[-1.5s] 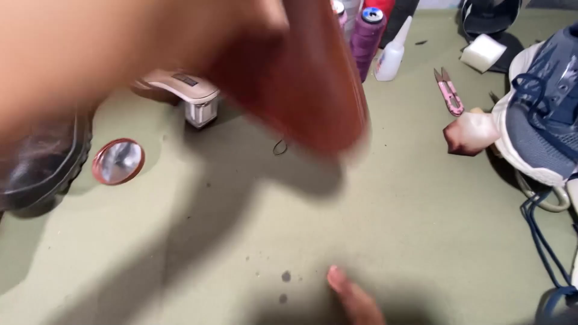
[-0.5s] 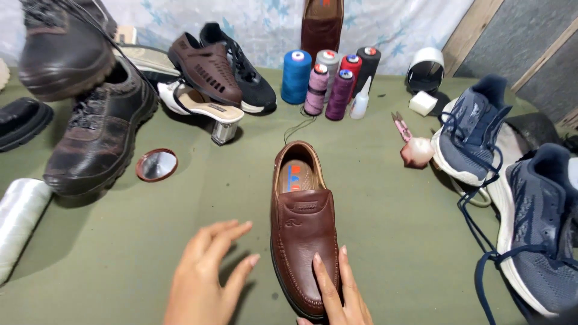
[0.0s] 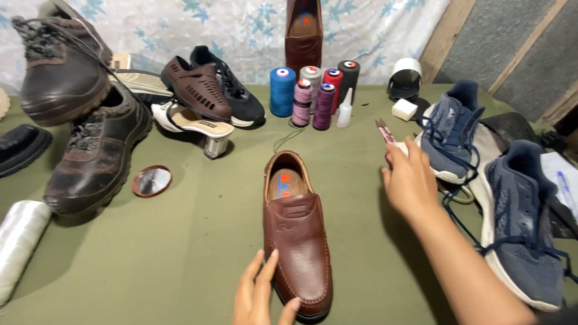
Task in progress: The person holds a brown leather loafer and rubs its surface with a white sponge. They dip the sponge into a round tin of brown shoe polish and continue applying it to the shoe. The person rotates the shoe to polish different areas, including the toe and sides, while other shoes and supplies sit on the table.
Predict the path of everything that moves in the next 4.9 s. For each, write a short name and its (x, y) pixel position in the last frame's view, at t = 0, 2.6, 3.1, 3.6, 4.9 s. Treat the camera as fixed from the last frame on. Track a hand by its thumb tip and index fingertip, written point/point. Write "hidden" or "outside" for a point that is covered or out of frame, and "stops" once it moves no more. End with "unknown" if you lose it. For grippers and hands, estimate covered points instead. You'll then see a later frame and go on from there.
brown leather loafer: (297, 230) (288, 197) stops
polish-stained white sponge: (397, 152) (305, 220) (371, 148) (295, 209) (300, 214)
round tin of brown shoe polish: hidden (20, 262) (276, 184) (275, 213) (278, 225)
left hand: (302, 302)/(275, 256) (33, 277)/(30, 266) (293, 203)/(248, 158) (291, 223)/(268, 190) (289, 229)/(271, 195)
right hand: (390, 166)/(388, 149) (291, 224)/(301, 206) (366, 137)/(366, 138) (277, 220)/(289, 198) (287, 220)/(296, 198)

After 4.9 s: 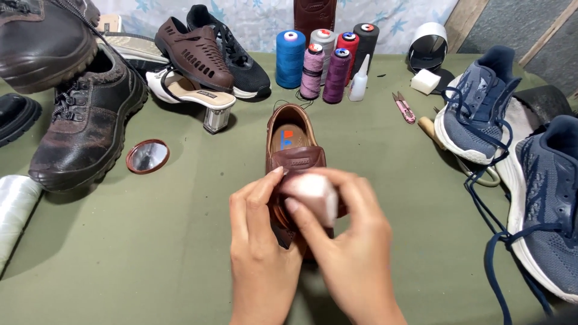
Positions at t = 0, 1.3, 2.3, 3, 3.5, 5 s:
brown leather loafer: (294, 167) (294, 167) (299, 183) stops
polish-stained white sponge: (309, 196) (357, 190) (343, 180) (335, 178) (336, 181) (332, 184)
round tin of brown shoe polish: (284, 208) (78, 234) stops
left hand: (295, 213)/(276, 173) (206, 198)/(157, 161) (281, 169)/(264, 147) stops
right hand: (294, 203)/(305, 177) (360, 183)/(363, 177) (332, 173)/(349, 160) (320, 174)/(333, 164) (322, 173)/(335, 164) (318, 179)/(330, 175)

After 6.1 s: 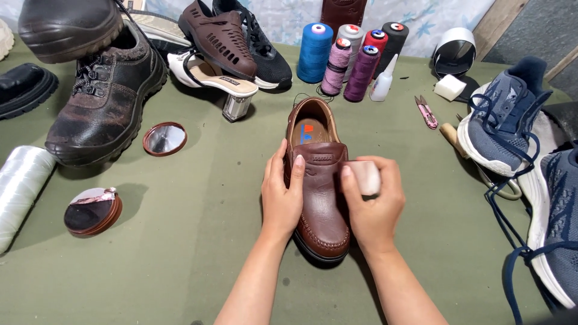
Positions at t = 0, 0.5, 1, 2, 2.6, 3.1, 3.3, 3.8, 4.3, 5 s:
polish-stained white sponge: (361, 178) (358, 160) (315, 160) (316, 165) (328, 159) (305, 164) (303, 170) (304, 172) (305, 173) (310, 168)
left hand: (300, 160)/(285, 141) (300, 159)/(286, 140) (291, 162)/(286, 139) (283, 160)/(289, 137) (278, 159)/(288, 136) (279, 158)/(288, 137) (277, 159)/(288, 137) (284, 163)/(289, 141) stops
right hand: (345, 170)/(359, 160) (341, 153)/(357, 148) (302, 166)/(324, 145) (301, 168)/(323, 147) (310, 160)/(337, 146) (295, 174)/(302, 148) (295, 181)/(300, 157) (291, 182)/(302, 154) (296, 184)/(305, 160) (302, 175)/(311, 153)

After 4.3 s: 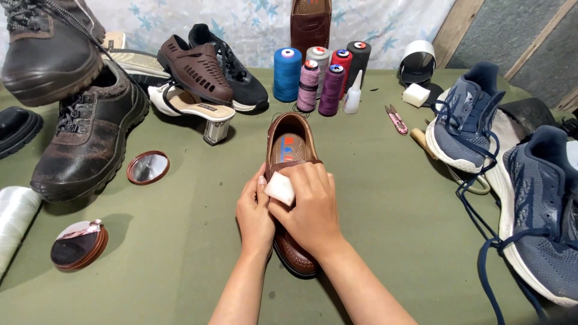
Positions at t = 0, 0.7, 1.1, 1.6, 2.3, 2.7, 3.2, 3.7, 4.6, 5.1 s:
polish-stained white sponge: (280, 188) (284, 182) (282, 187) (283, 189) (304, 188) (294, 194) (284, 195) (289, 191) (321, 186) (350, 219)
right hand: (274, 198)/(279, 176) (279, 189)/(284, 169) (277, 192)/(282, 173) (275, 196)/(283, 173) (295, 192)/(308, 176) (286, 197)/(296, 184) (277, 197)/(284, 179) (281, 193)/(289, 179) (306, 186)/(317, 178) (330, 211)/(336, 206)

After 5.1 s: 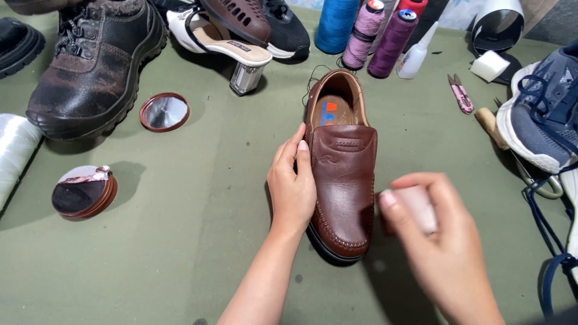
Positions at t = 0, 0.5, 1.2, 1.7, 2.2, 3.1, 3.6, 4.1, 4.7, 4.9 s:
brown leather loafer: (340, 162) (339, 161) (345, 161) (349, 161) (344, 165) (342, 164) (346, 163) (395, 133) outside outside
polish-stained white sponge: (409, 210) (405, 128) (427, 181) (428, 187) (346, 143) (334, 182) (485, 144) (454, 147) (451, 157) (450, 160)
left hand: (301, 145)/(304, 126) (298, 148)/(294, 122) (301, 148)/(300, 124) (303, 147)/(303, 125) (298, 149)/(305, 126) (293, 151)/(302, 126) (295, 144)/(287, 123) (388, 111)/(344, 95) outside (541, 169)/(526, 98)
right hand: (387, 198)/(393, 193) (454, 94)/(452, 90) (453, 158)/(445, 151) (432, 192)/(434, 176) (335, 164)/(338, 117) (333, 202)/(320, 167) (485, 146)/(503, 122) (494, 143)/(446, 131) outside/(557, 128) (531, 159)/(525, 139)

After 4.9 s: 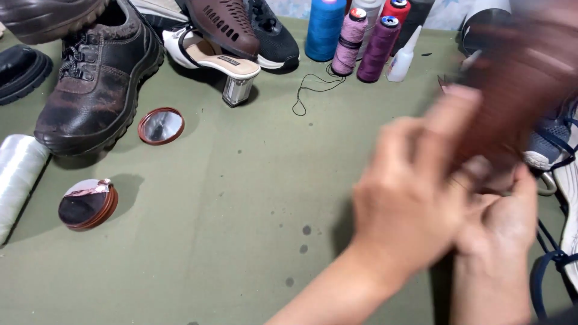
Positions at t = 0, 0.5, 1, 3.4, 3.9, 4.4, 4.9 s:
brown leather loafer: (515, 99) (310, 173) (300, 169) (311, 166) stops
polish-stained white sponge: (416, 159) (418, 164) (374, 176) (329, 195) (265, 242) (266, 246) (260, 257)
round tin of brown shoe polish: (88, 204) (88, 204) (88, 204) (151, 278) (223, 253) (214, 268) (236, 261)
left hand: (483, 164)/(461, 99) (308, 146)/(273, 126) (352, 259)/(277, 187) (131, 280)/(124, 246) (272, 283)/(200, 205) (190, 258)/(199, 216) (196, 281)/(232, 219)
right hand: (499, 153)/(493, 134) (411, 170)/(449, 151) (380, 176)/(391, 167) (338, 215)/(357, 162) (272, 265)/(291, 208) (275, 260)/(291, 222) (264, 255)/(274, 259)

